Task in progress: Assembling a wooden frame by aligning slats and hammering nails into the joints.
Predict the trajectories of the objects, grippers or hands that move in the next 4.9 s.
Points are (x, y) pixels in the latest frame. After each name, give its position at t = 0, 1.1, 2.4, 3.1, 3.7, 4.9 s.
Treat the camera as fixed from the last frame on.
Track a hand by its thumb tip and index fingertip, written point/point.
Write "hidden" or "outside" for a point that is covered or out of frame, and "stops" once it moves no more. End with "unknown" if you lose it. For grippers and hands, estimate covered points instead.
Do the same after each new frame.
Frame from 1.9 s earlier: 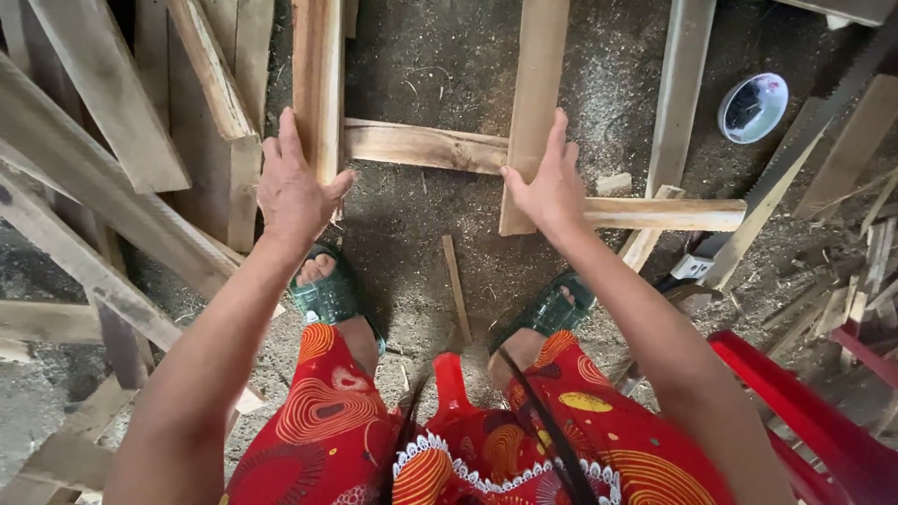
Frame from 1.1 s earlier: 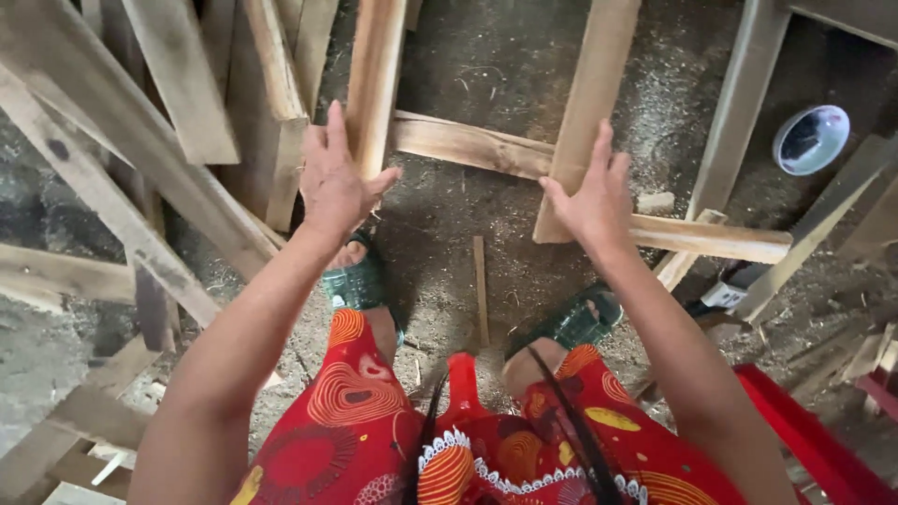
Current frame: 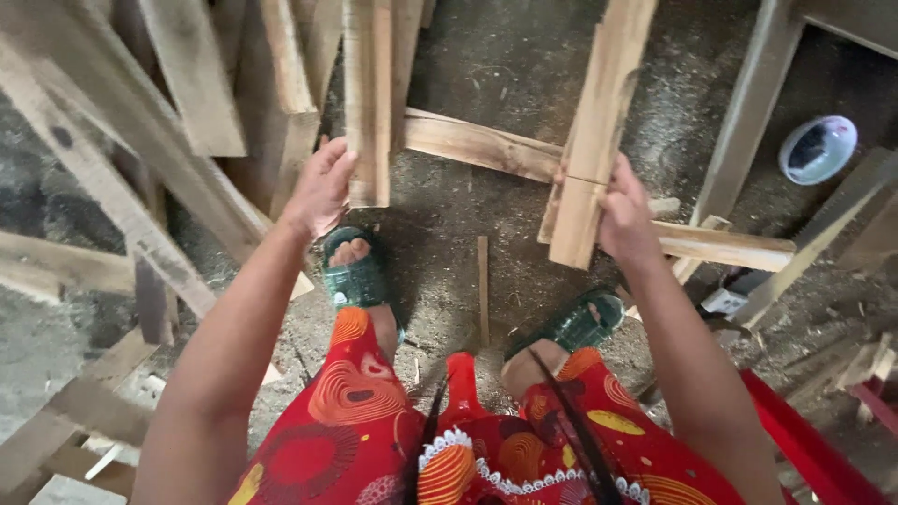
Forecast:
long wooden slat: (361, 77) (367, 91) (373, 107) (367, 103) (369, 92) (388, 67)
long wooden slat: (608, 101) (596, 115) (590, 134) (591, 130) (600, 113) (600, 113)
left hand: (351, 152)/(362, 143) (358, 156)/(348, 146) (389, 198)/(365, 170) (385, 202)/(354, 166) (347, 194)/(348, 164) (380, 180)/(339, 138)
right hand: (597, 200)/(592, 143) (576, 172)/(608, 137) (558, 192)/(608, 132) (540, 231)/(545, 229) (553, 232)/(561, 213) (563, 228)/(555, 213)

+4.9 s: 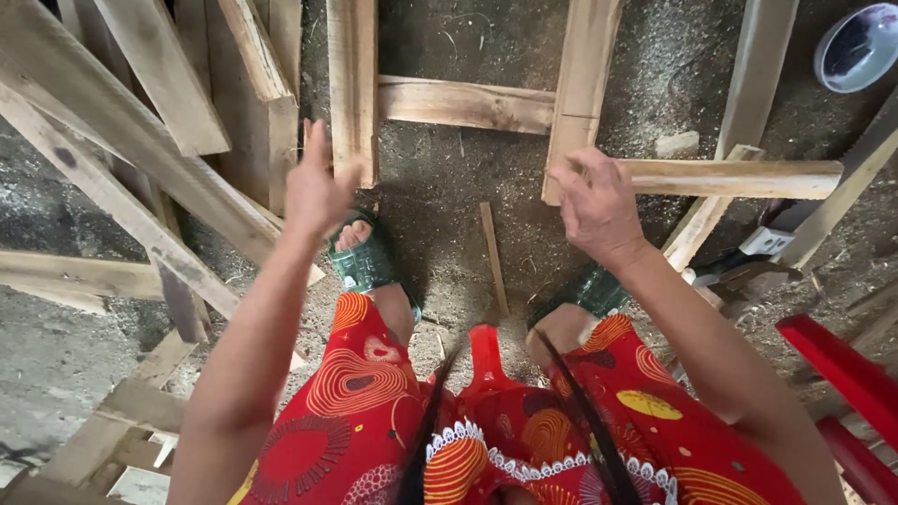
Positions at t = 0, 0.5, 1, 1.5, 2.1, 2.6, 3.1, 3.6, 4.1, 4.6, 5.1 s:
short wooden slat with white streak: (721, 177) (721, 177) (697, 181) (674, 176) (471, 151) (454, 113) (452, 111) (465, 114) stops
left hand: (367, 161)/(322, 125) (351, 176)/(329, 163) (357, 223)/(366, 232) (411, 203)/(409, 162) (359, 145)/(353, 111) (331, 121)/(319, 92) (336, 116)/(327, 94) (344, 114)/(328, 89) (358, 130)/(332, 92) (365, 124)/(334, 87) (424, 159)/(423, 119)
right hand: (566, 186)/(554, 170) (629, 166)/(625, 138) (715, 200)/(734, 177) (714, 205)/(719, 177) (568, 171)/(583, 131) (555, 135)/(567, 90) (549, 141)/(562, 94) (587, 154)/(610, 88) (588, 157)/(598, 118) (561, 172)/(617, 101) (562, 168)/(599, 118)

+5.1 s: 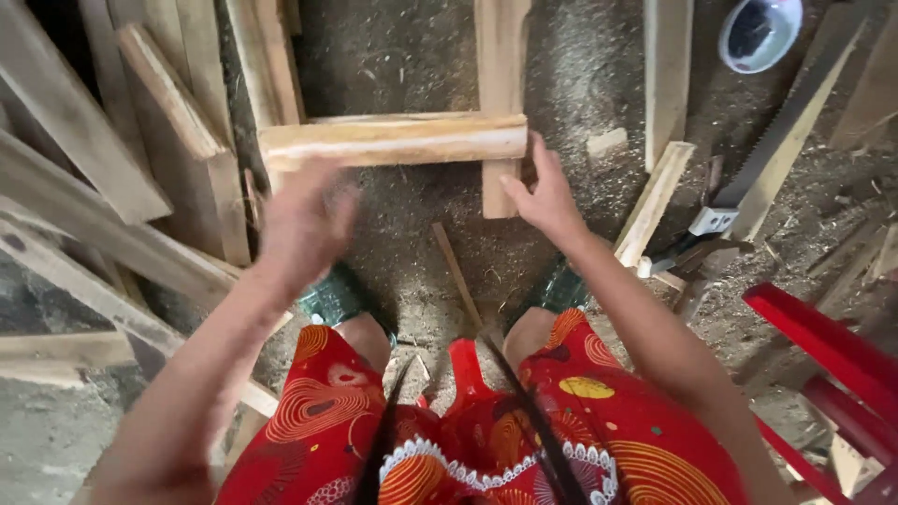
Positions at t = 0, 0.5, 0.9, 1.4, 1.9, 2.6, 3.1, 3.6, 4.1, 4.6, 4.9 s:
left hand: (356, 196)/(349, 159) (499, 182)/(476, 165) (499, 172)/(479, 153) (482, 214)/(448, 186) (273, 193)/(248, 165) (332, 186)/(279, 136) (320, 187)/(273, 135) (300, 195)/(256, 142) (302, 196)/(257, 144) (313, 188)/(261, 139) (222, 190)/(180, 142)
right hand: (499, 180)/(526, 128) (509, 168)/(506, 127) (514, 168)/(510, 125) (534, 156)/(534, 105) (512, 165)/(502, 115) (367, 174)/(330, 124) (360, 166)/(323, 126) (364, 165)/(326, 126) (362, 165)/(327, 126) (371, 158)/(334, 118) (571, 42)/outside

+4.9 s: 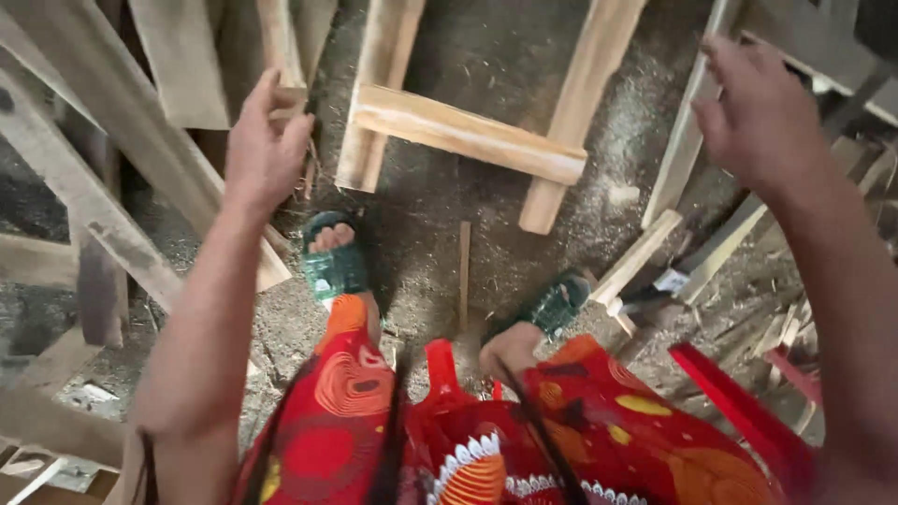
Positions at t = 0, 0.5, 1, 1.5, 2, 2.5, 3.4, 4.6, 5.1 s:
left hand: (312, 128)/(283, 66) (390, 185)/(387, 114) (537, 238)/(524, 212) (538, 191)/(579, 158) (510, 186)/(545, 135) (502, 178)/(544, 141) (520, 174)/(552, 141) (364, 145)/(340, 105) unknown
right hand: (685, 110)/(689, 49) (556, 233)/(577, 190) (543, 238)/(542, 212) (586, 250)/(585, 224) (536, 204)/(576, 160) (527, 189)/(583, 155) (530, 186)/(577, 157) (638, 251)/(659, 212) unknown

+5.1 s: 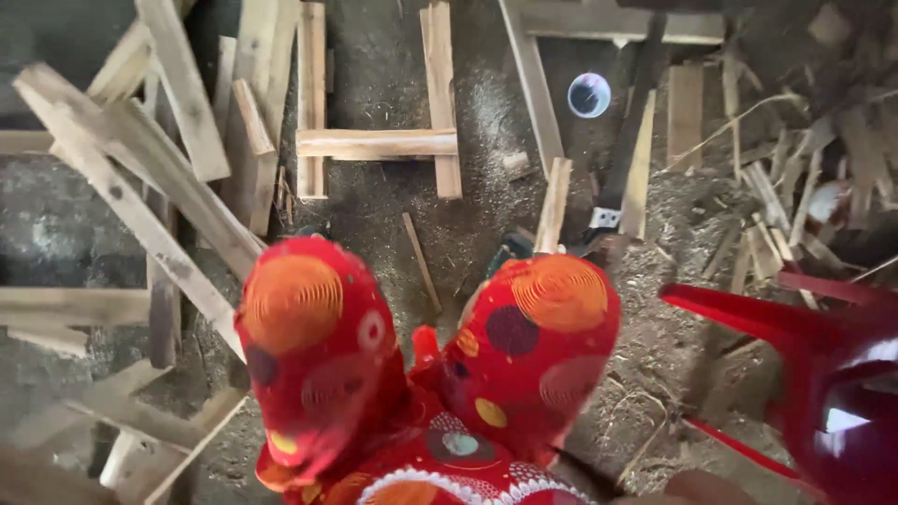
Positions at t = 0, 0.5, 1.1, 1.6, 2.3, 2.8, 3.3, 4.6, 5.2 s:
small bowl of nails: (588, 95) (588, 95) (588, 95) (507, 185) stops
claw hammer: (603, 303) (603, 303) (603, 303) (603, 303) (603, 303) (597, 306) (596, 311) (540, 228) (493, 189)

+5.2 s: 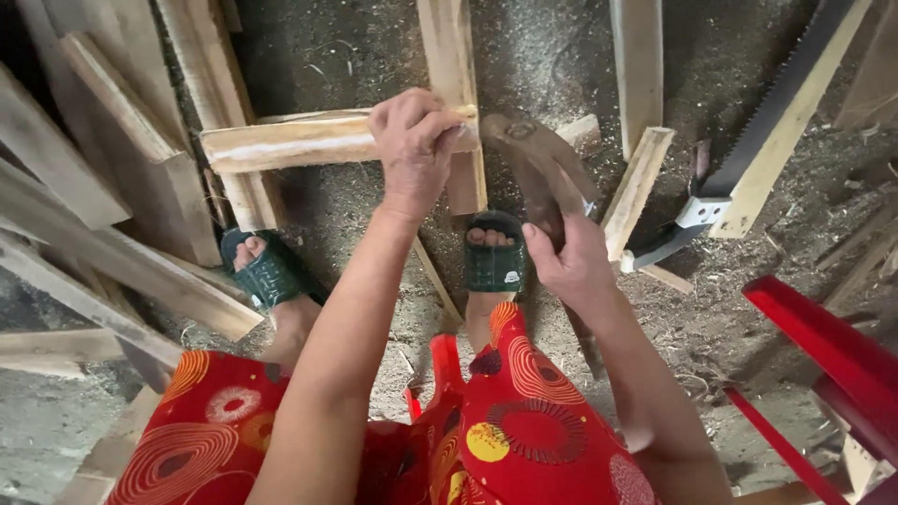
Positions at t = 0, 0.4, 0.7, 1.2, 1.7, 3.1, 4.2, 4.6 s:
claw hammer: (554, 203) (519, 189) (526, 189) (514, 197) (519, 188) (501, 183) (561, 191) (599, 208)
left hand: (465, 119)/(461, 122) (463, 116)/(458, 122) (453, 117)/(458, 127) (453, 118)/(455, 127) (456, 123)/(450, 102) (457, 128)/(450, 103) (449, 139)/(454, 94) (407, 158)/(493, 89)
right hand: (526, 230)/(540, 241) (501, 213)/(513, 157) (510, 224)/(514, 195) (502, 222)/(514, 183) (517, 220)/(530, 161) (506, 215)/(513, 152) (542, 207)/(587, 161) (583, 229)/(616, 172)

